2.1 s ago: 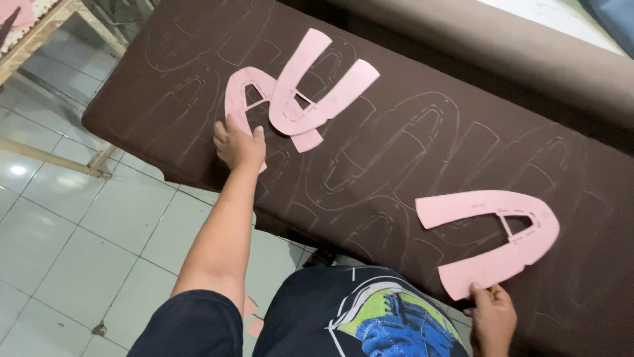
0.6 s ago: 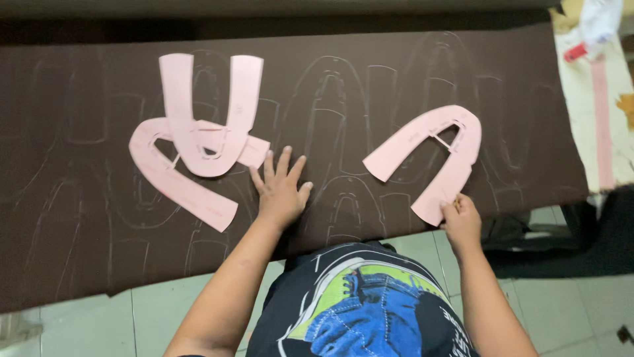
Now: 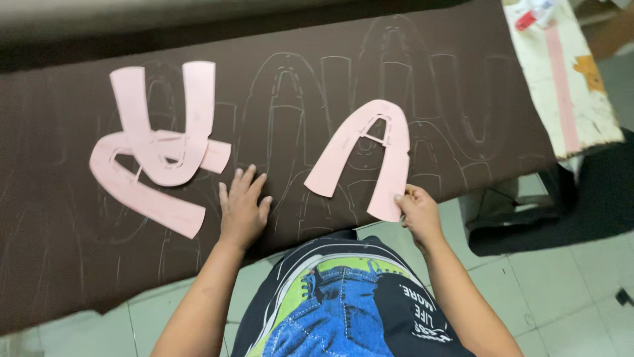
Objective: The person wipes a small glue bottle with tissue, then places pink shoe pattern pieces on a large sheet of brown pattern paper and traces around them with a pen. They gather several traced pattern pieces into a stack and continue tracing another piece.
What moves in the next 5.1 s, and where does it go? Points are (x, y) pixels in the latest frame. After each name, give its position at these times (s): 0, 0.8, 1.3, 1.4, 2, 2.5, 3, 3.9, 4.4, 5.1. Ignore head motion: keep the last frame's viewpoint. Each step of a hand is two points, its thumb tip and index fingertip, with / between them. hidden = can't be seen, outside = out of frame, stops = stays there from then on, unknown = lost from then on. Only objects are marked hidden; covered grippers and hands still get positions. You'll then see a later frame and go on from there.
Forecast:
pink U-shaped shoe pattern piece: (371, 143) (371, 115) (371, 115) (371, 115) (371, 115) (371, 115) (371, 115) (370, 110) (251, 123) (251, 123)
pair of interlocked pink shoe pattern pieces: (160, 147) (160, 147) (160, 147) (160, 147) (160, 147) (160, 147) (160, 147) (177, 150) (169, 136) (189, 138)
large brown pattern sheet: (277, 149) (307, 158) (293, 170) (290, 169) (263, 173) (259, 167) (265, 153) (269, 127) (269, 127) (247, 146)
thin gold pen: hidden hidden (478, 182) (480, 182) (477, 172) (472, 174) (481, 177) (444, 147) (319, 101) (301, 46)
left hand: (270, 196)/(262, 170) (197, 251)/(212, 261) (203, 250)/(216, 264) (206, 253)/(218, 266) (161, 244)/(178, 250) (163, 245)/(172, 259) (171, 258)/(180, 271) (178, 195)/(184, 190) (172, 175)/(170, 171) (191, 182)/(190, 180)
right hand: (394, 190)/(391, 181) (465, 169)/(458, 183) (457, 175)/(459, 186) (458, 175)/(459, 184) (456, 161)/(455, 170) (451, 160)/(449, 166) (457, 168)/(457, 178) (427, 132)/(421, 143) (310, 115)/(313, 95) (306, 51)/(308, 40)

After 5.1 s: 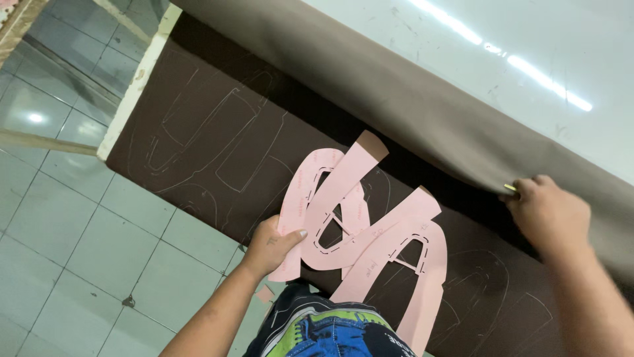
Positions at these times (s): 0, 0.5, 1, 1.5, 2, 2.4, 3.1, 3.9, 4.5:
pink U-shaped shoe pattern piece: (404, 268) (404, 268) (404, 268) (410, 281) (422, 286) (380, 264) (438, 279) (329, 89) (329, 89)
pair of interlocked pink shoe pattern pieces: (337, 213) (331, 221) (305, 204) (337, 214) (304, 154) (139, 82) (454, 200) stops
large brown pattern sheet: (367, 193) (390, 157) (372, 172) stops
thin gold pen: (511, 188) (533, 101) (504, 199) (481, 280) (460, 353) (422, 341) outside (327, 207) (359, 211)
left hand: (304, 235)/(304, 224) (294, 245)/(295, 233) (289, 222)/(286, 216) (299, 235)/(299, 227) (264, 180)/(267, 177) (143, 124)/(154, 112) (351, 190)/(362, 164) (188, 167)/(189, 129) (193, 145)/(196, 118)
right hand: (512, 201)/(525, 190) (540, 100)/(550, 94) (442, 263)/(445, 263) (444, 305)/(445, 300) (440, 337)/(440, 333) (412, 322)/(410, 316) (444, 335)/(448, 331) (321, 197)/(345, 187) (349, 202)/(368, 197)

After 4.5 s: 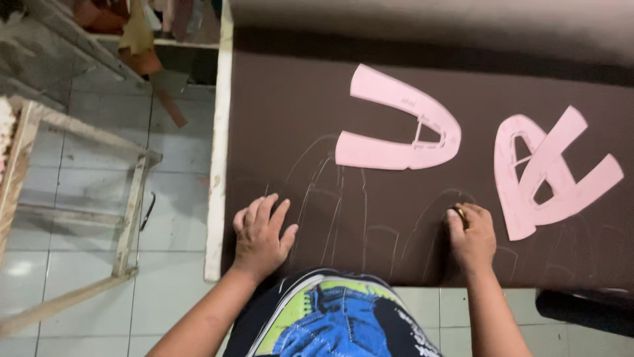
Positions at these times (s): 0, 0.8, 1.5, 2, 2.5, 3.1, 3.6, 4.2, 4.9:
pink U-shaped shoe pattern piece: (414, 129) (414, 129) (414, 129) (414, 129) (371, 129) (299, 102) (277, 113) (270, 116) (267, 115)
pair of interlocked pink shoe pattern pieces: (545, 174) (545, 174) (541, 192) (514, 144) stops
large brown pattern sheet: (426, 169) (396, 135) (397, 164) stops
thin gold pen: (462, 214) hidden hidden hidden hidden (336, 142) (318, 148) (342, 114) (340, 81)
left hand: (296, 229)/(287, 203) outside (273, 71)/(260, 41) (272, 78)/(266, 57) (251, 168)/(243, 142) (253, 150)/(246, 130) (246, 148)/(241, 127) (250, 157)/(240, 144) (249, 157)/(237, 141)
right hand: (449, 211)/(460, 199) (482, 179)/(519, 178) (532, 198)/(570, 230) (469, 152)/(499, 138) (422, 132)/(424, 134) (316, 142)/(335, 132) (304, 152)/(312, 145) (326, 114)/(329, 111) (325, 94)/(340, 60)

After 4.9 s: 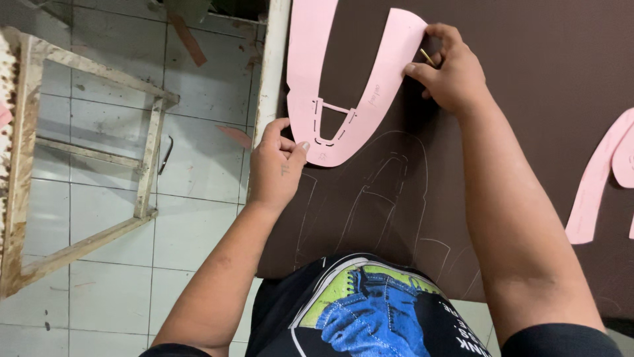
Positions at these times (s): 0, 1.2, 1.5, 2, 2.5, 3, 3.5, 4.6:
thin gold pen: (427, 57) (437, 55) (459, 30) (462, 52) (449, 37) (446, 44) (440, 49) (446, 47)
left hand: (306, 145)/(292, 123) (310, 167)/(298, 129) (318, 174)/(300, 130) (312, 148)/(304, 133) (307, 163)/(286, 124) (306, 166)/(289, 126) (306, 167)/(289, 126) (314, 168)/(291, 123)
right hand: (404, 71)/(432, 25) (414, 70)/(433, 31) (437, 39)/(439, 42) (432, 50)/(446, 33) (417, 38)/(430, 11) (413, 44)/(428, 17) (415, 50)/(429, 29) (424, 50)/(432, 31)

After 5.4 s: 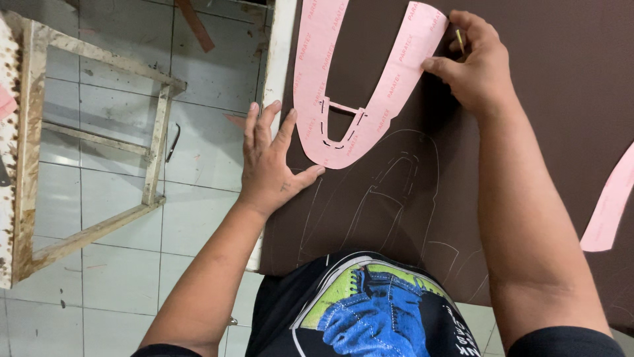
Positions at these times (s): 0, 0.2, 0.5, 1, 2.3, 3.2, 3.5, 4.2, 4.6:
thin gold pen: (461, 41) (455, 36) (476, 18) (473, 20) (476, 19) (469, 25) (465, 25) (464, 24) (361, 25)
left hand: (320, 169)/(294, 114) (324, 167)/(301, 118) (323, 167)/(301, 118) (320, 167)/(298, 118) (319, 166)/(305, 124) (322, 166)/(307, 128) (321, 166)/(306, 129) (321, 157)/(313, 133) (333, 129)/(316, 109)
right hand: (426, 61)/(451, 18) (421, 68)/(447, 22) (437, 30)/(457, 12) (437, 26)/(455, 10) (441, 25)/(456, 10) (440, 30)/(452, 20) (437, 28)/(449, 20) (429, 28)/(447, 14) (367, 30)/(361, 34)

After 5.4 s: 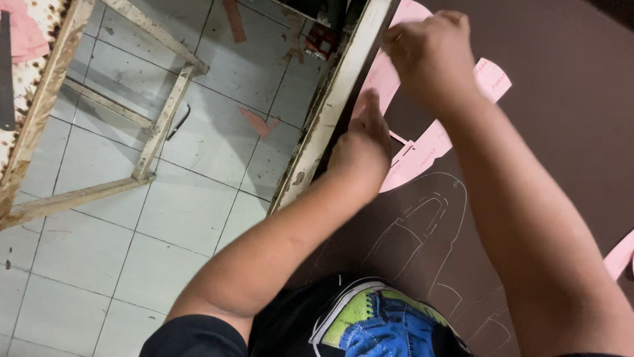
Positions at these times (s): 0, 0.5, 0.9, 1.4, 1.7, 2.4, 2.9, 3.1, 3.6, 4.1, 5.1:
thin gold pen: hidden hidden hidden (460, 18) (437, 49) (404, 132) (398, 141) (393, 151) (428, 148) (430, 149) hidden
left hand: (379, 135)/(369, 104) (352, 100)/(389, 61) (371, 113)/(381, 38) (369, 119)/(379, 37) (363, 142)/(383, 40) (354, 131)/(390, 54) (358, 158)/(387, 52) (357, 161)/(391, 47) (354, 164)/(376, 76) (359, 138)/(372, 86) (379, 128)/(426, 88)

